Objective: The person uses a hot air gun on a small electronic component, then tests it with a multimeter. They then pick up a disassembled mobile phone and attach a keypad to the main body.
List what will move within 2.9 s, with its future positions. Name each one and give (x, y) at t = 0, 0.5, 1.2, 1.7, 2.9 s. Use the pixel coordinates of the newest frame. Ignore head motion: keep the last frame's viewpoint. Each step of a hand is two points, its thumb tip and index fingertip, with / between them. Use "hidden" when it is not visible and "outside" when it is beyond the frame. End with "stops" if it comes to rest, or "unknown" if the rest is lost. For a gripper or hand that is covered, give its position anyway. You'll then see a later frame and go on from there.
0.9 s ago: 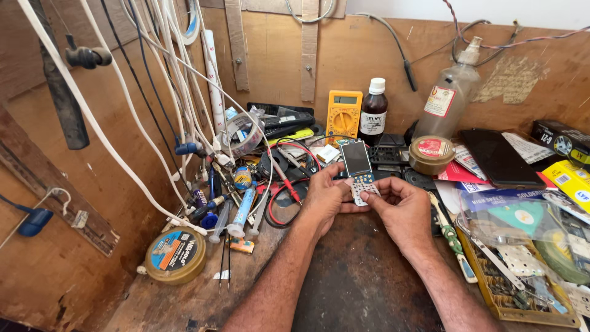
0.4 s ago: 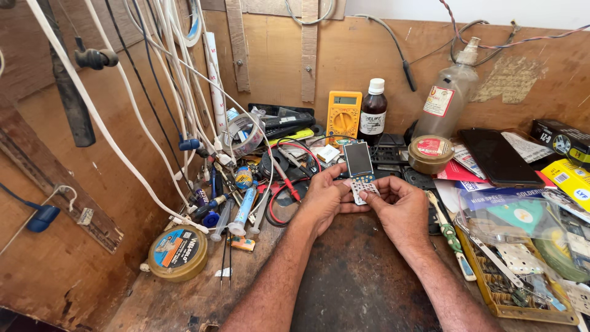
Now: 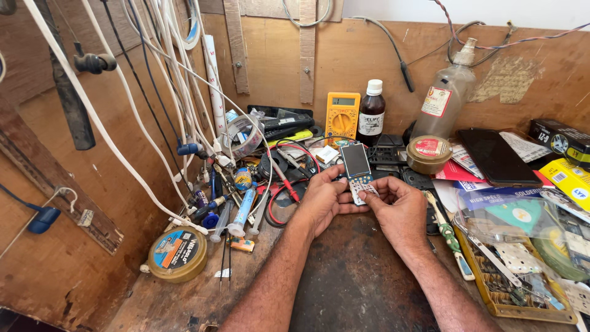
left hand: (347, 181)/(359, 168) (350, 182)/(358, 165) (351, 206)/(357, 163) stops

